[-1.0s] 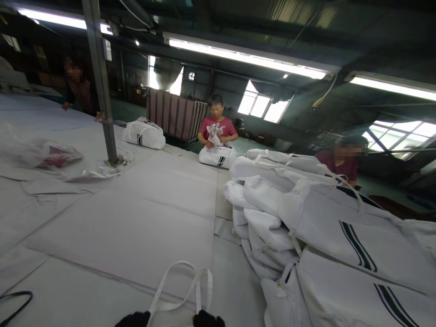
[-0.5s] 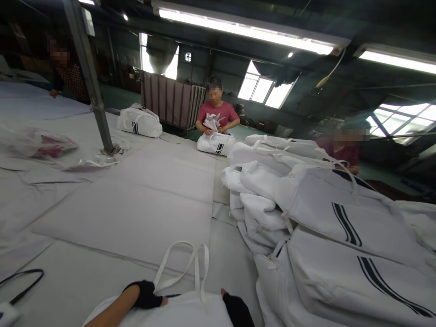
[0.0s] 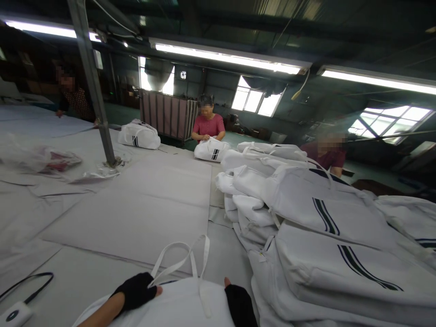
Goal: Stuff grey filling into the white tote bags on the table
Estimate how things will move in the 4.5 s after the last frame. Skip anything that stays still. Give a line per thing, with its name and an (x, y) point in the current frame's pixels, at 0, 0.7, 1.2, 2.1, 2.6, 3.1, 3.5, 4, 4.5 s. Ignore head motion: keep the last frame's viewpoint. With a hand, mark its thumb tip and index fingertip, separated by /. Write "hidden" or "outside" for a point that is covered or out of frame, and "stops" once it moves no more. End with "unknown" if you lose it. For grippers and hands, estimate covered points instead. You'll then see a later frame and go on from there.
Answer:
white tote bag with striped trim: (174, 307) outside outside outside outside outside outside outside outside
left hand: (158, 287)/(153, 281) outside outside outside unknown

